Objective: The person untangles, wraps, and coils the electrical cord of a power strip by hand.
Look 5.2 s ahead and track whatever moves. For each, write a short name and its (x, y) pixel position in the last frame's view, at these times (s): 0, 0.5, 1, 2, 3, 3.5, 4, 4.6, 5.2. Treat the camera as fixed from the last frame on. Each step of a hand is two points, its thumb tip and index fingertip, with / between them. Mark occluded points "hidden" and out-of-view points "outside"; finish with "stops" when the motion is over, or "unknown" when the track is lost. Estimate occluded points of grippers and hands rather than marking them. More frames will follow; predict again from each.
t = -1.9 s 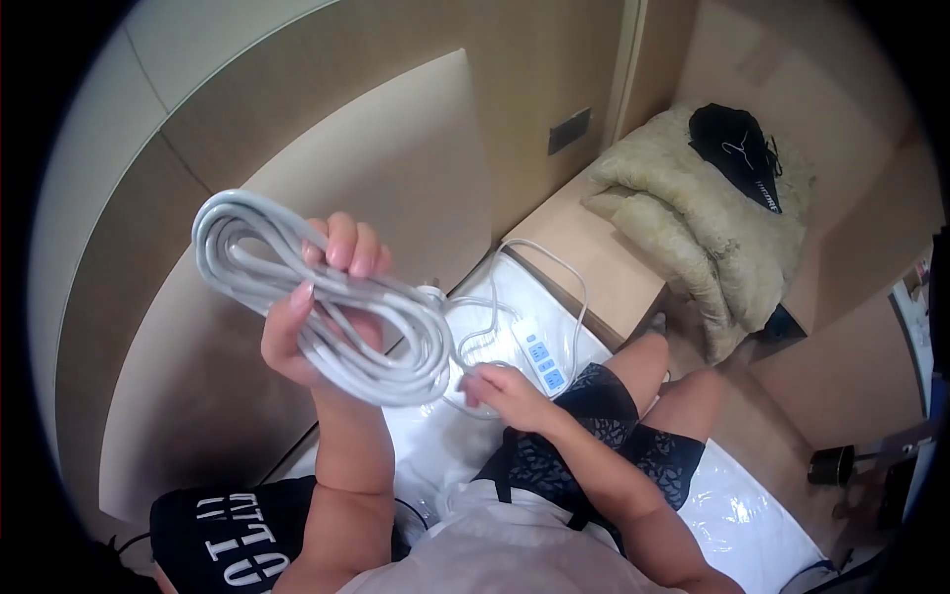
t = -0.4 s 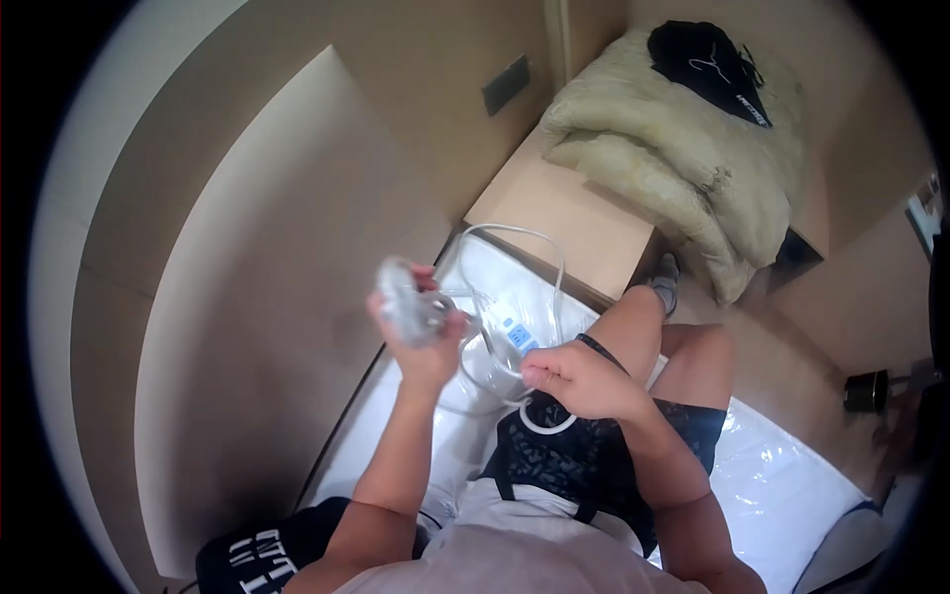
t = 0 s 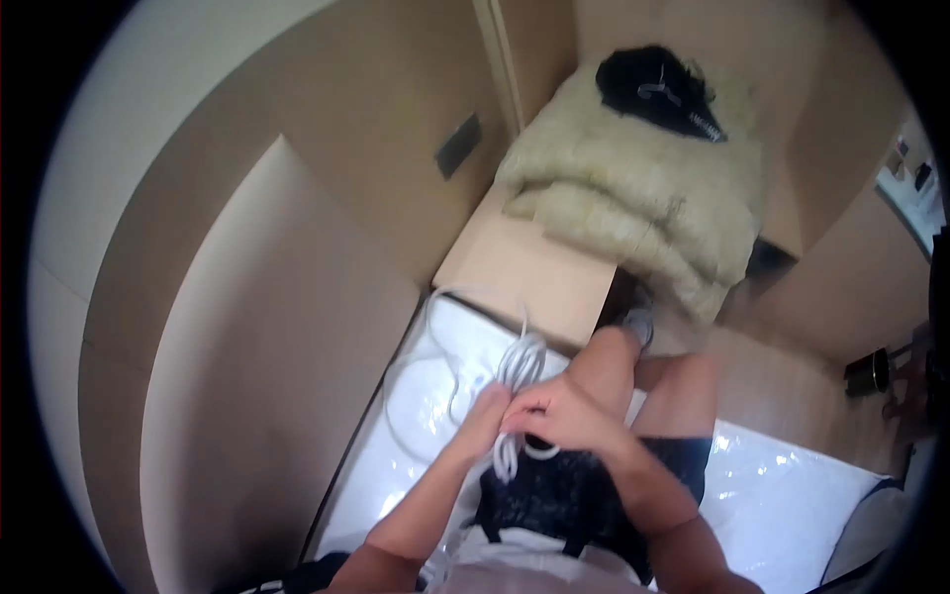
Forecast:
white power strip with long cord: (515, 389) (487, 381) (475, 373) (457, 373) (456, 378) (473, 381) (519, 400) (486, 380) (484, 392)
left hand: (504, 385)/(526, 377) (484, 420)/(512, 376) (454, 390)/(499, 347) (461, 390)/(470, 339) (445, 393)/(475, 331) (479, 411)/(512, 345) (514, 448)/(550, 406) (498, 401)/(514, 338) (487, 418)/(513, 357)
right hand: (508, 425)/(506, 416) (498, 396)/(510, 381) (564, 299)/(560, 292) (530, 348)/(525, 332) (521, 375)/(517, 385) (590, 317)/(584, 344) (630, 266)/(624, 297) (537, 370)/(539, 386) outside

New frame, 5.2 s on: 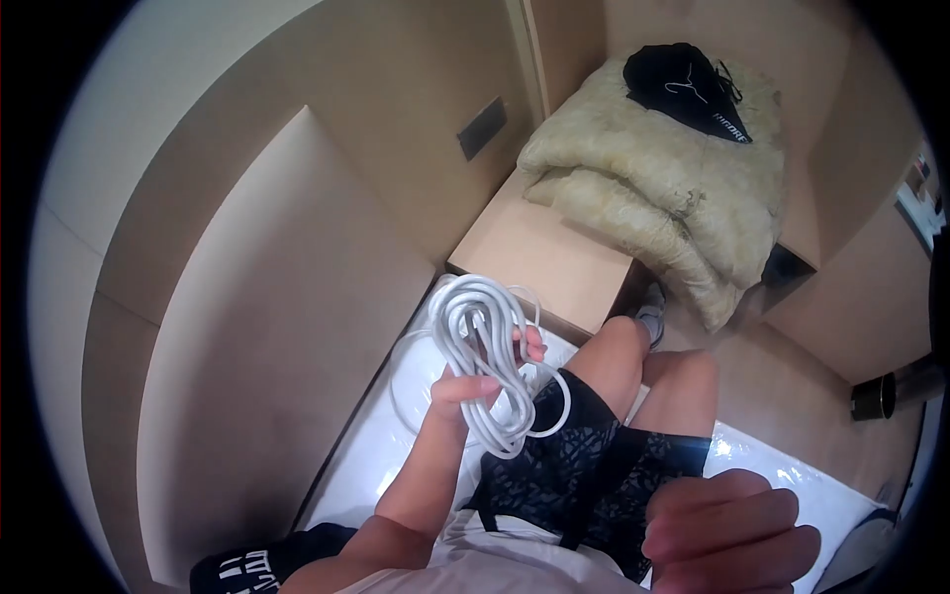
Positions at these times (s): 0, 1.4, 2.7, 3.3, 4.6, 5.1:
white power strip with long cord: (485, 364) (431, 344) (386, 335) (418, 336) (542, 403) hidden
left hand: (487, 390)/(518, 332) (413, 346)/(426, 281) (316, 318)/(345, 276) (423, 316)/(368, 282) (518, 367)/(548, 357) (524, 321)/(545, 312)
right hand: outside (514, 399)/(507, 374) (455, 425)/(459, 421) (495, 399)/(506, 389) (546, 350)/(569, 358) (528, 368)/(522, 365)

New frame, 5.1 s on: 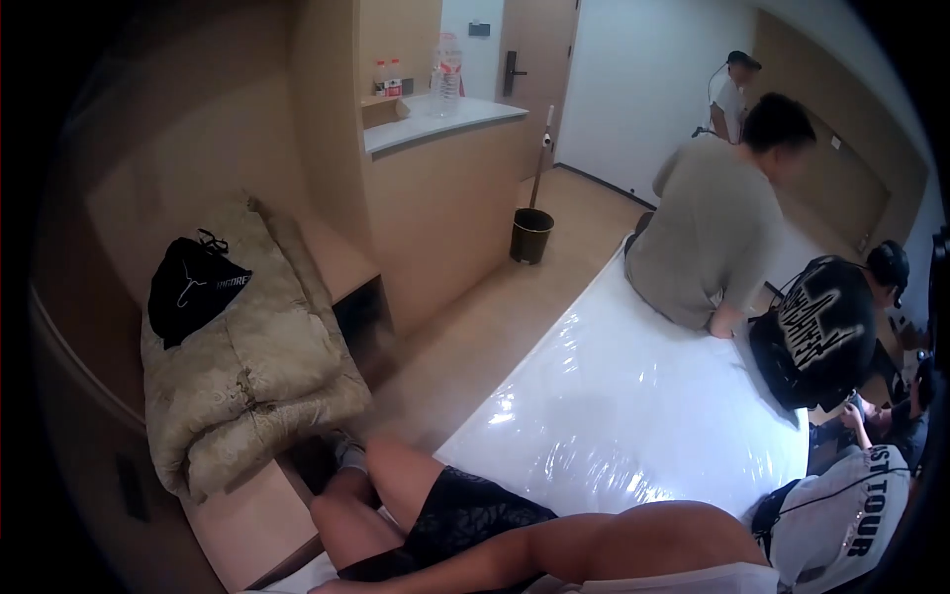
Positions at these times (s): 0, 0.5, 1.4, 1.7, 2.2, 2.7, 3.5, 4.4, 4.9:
left hand: outside/(272, 574) outside outside outside outside unknown
right hand: outside outside outside outside outside outside (312, 585)/(316, 586) (299, 574)/(302, 545) (317, 571)/(321, 581)

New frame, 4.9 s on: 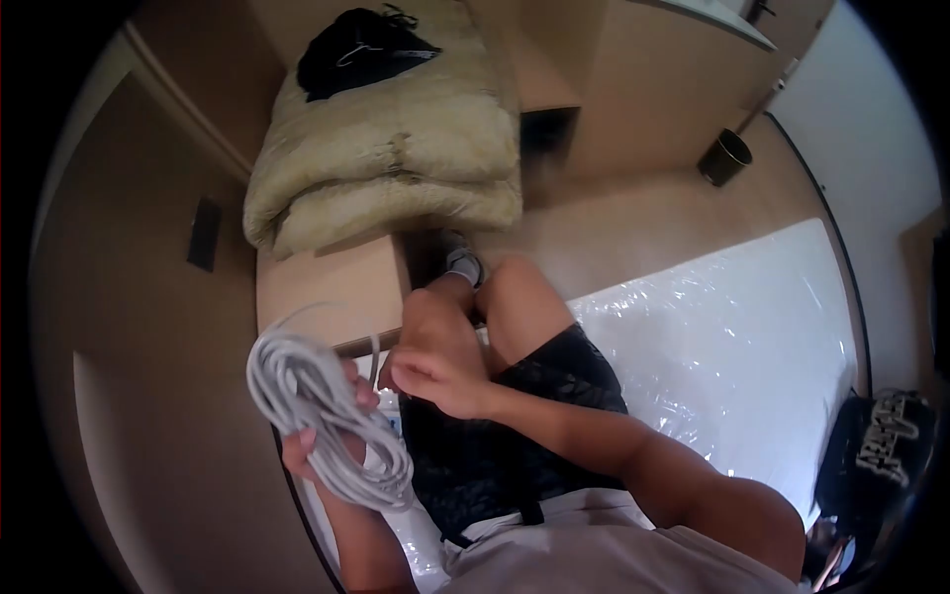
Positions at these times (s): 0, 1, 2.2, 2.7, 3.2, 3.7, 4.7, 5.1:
white power strip with long cord: (330, 419) (316, 423) (279, 430) (292, 422) (294, 425) (278, 432) (245, 442) (384, 459)
left hand: (309, 437)/(320, 354) (290, 460)/(276, 359) (232, 452)/(224, 377) (241, 425)/(252, 365) (243, 432)/(265, 363) (227, 446)/(232, 387) (271, 442)/(212, 415) (343, 435)/(387, 403)
right hand: (390, 373)/(384, 386) (392, 479)/(388, 475) (396, 453)/(393, 453) (408, 480)/(414, 483) (403, 458)/(421, 475) (413, 444)/(439, 460) (353, 429)/(329, 428) (329, 385)/(340, 365)

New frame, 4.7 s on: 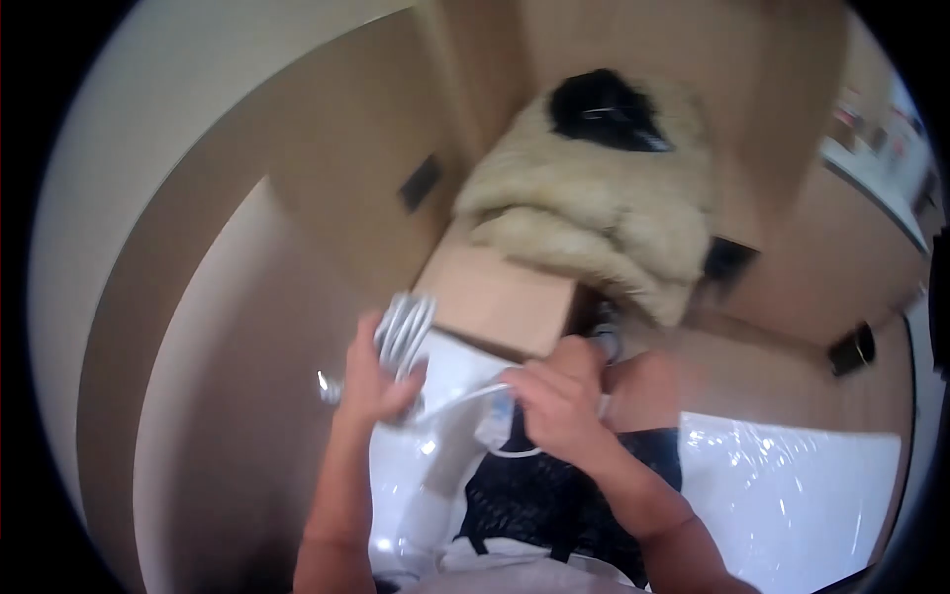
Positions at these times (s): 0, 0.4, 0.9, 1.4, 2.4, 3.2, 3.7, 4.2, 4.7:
white power strip with long cord: (408, 349) (510, 431) (490, 423) (512, 431) (438, 384) (429, 349) (505, 374) (532, 385) (514, 377)
left hand: (417, 364)/(384, 312) (490, 396)/(524, 398) (451, 375)/(518, 397) (503, 420)/(519, 401) (409, 395)/(443, 313) (372, 331)/(406, 302) (492, 387)/(473, 329) (539, 415)/(506, 350) (526, 374)/(493, 341)
right hand: (516, 393)/(503, 380) (526, 351)/(542, 343) (518, 345)/(531, 344) (531, 346)/(545, 344) (502, 395)/(509, 376) (532, 420)/(532, 390) (564, 393)/(545, 380) (535, 425)/(535, 379) (539, 366)/(526, 348)

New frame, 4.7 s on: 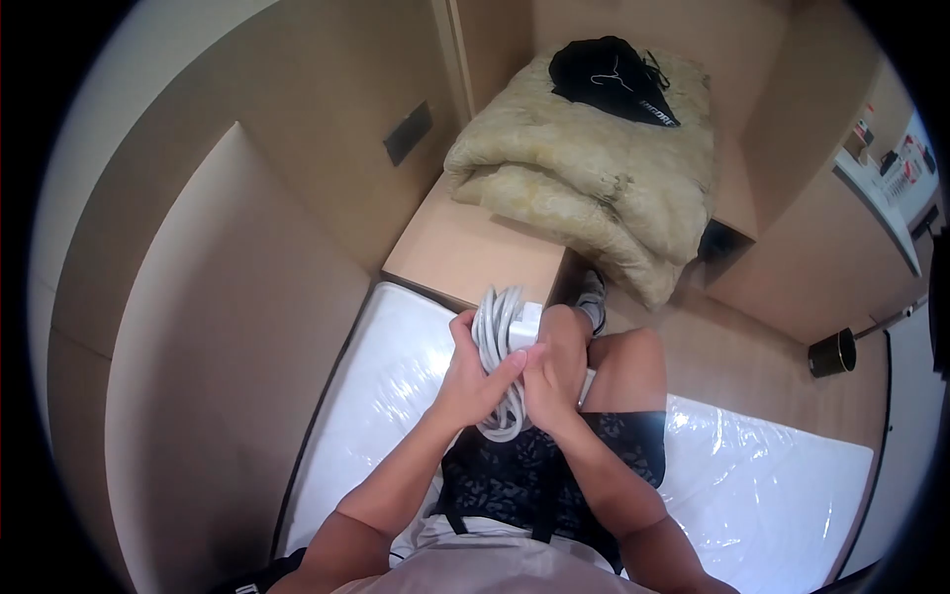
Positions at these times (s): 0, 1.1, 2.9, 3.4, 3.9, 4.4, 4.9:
white power strip with long cord: (505, 353) (375, 340) hidden hidden hidden (476, 329) (405, 325)
left hand: (519, 353)/(482, 312) (398, 344)/(363, 317) unknown
right hand: (533, 344)/(517, 321) (432, 355)/(431, 362) unknown

